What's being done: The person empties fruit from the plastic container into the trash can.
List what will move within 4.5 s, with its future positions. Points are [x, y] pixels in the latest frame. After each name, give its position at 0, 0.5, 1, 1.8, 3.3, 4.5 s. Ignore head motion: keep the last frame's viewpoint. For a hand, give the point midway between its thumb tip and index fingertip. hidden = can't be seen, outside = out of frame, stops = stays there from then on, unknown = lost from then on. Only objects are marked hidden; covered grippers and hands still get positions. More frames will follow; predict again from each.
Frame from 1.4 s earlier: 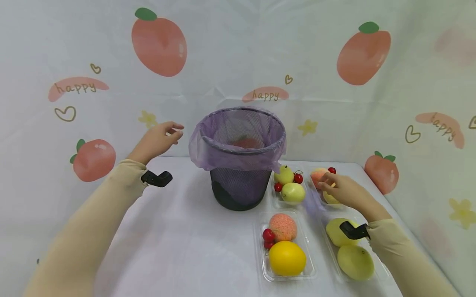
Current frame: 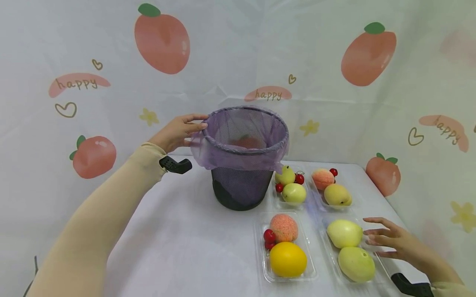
clear plastic container: [355, 253] [355, 253] [355, 253] [355, 252] [353, 247] [337, 186]
pale yellow pear: [344, 233] [344, 233] [344, 233] [343, 234] [342, 226] [330, 166]
yellow-green pear: [356, 264] [356, 264] [356, 264] [356, 264] [348, 256] [330, 190]
right hand: [367, 231] [369, 239] [368, 241] [370, 244] [375, 236] [362, 176]

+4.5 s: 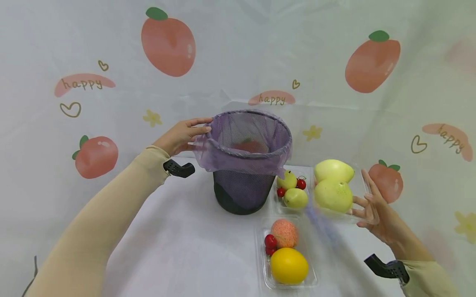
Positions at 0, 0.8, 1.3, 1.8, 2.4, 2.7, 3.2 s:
clear plastic container: [341, 191] [320, 133] [307, 116] [294, 113] [282, 109] [276, 109] [270, 110]
pale yellow pear: [334, 172] [320, 114] [308, 100] [295, 97] [282, 95] [276, 98] [265, 101]
yellow-green pear: [333, 196] [312, 136] [297, 120] [282, 116] [270, 120] [268, 125] [264, 130]
right hand: [366, 182] [349, 122] [334, 105] [318, 100] [301, 93] [293, 94] [279, 98]

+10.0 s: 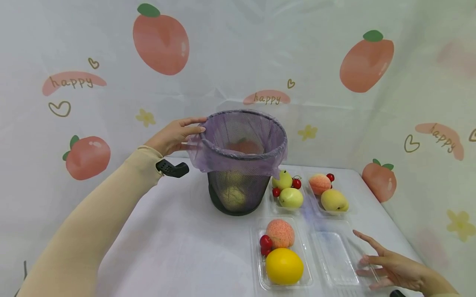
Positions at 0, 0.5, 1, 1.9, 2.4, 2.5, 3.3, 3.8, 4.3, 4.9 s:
yellow lemon: [284, 266] [284, 266] [284, 266] [284, 266] [284, 266] [284, 266] [283, 267] [277, 265] [272, 265] [272, 267]
right hand: [363, 248] [362, 247] [365, 243] [320, 218] [303, 229] [301, 232] [295, 241] [292, 236] stops

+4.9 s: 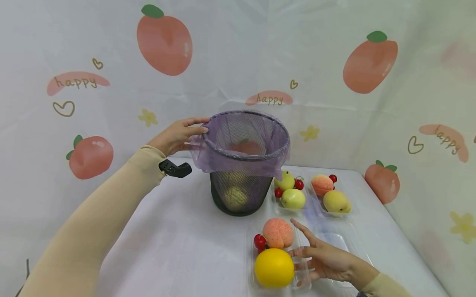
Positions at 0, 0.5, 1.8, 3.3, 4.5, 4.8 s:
clear plastic container: [278, 257] [296, 245] [334, 179] [286, 114] [277, 106] [276, 105]
pink peach: [278, 233] [293, 221] [331, 159] [294, 99] [278, 92] [266, 93]
yellow lemon: [274, 268] [290, 254] [328, 187] [279, 123] [271, 124] [272, 123]
red cherry: [260, 241] [274, 226] [308, 162] [272, 107] [263, 107] [255, 112]
red cherry: [262, 249] [275, 236] [306, 172] hidden hidden [279, 106]
right hand: [294, 237] [310, 225] [353, 164] [308, 96] [288, 89] [288, 89]

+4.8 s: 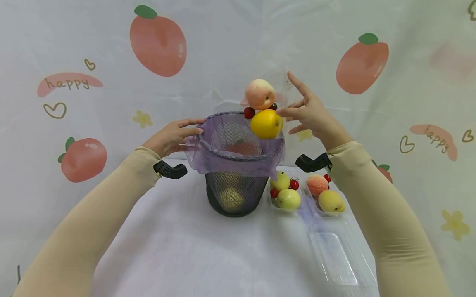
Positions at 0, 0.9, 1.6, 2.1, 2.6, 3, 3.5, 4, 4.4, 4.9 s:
clear plastic container: [270, 106] [269, 105] [272, 93] [297, 93] [302, 124] [304, 166] [302, 204] [286, 231] [276, 251] [273, 255]
yellow lemon: [266, 124] [268, 123] [233, 179] stops
red cherry: [273, 107] [272, 105] [260, 121] hidden hidden hidden hidden hidden hidden hidden
right hand: [282, 90] [280, 92] [285, 83] [317, 78] [330, 110] [327, 151] [319, 190] [304, 218] [289, 235] [287, 236]

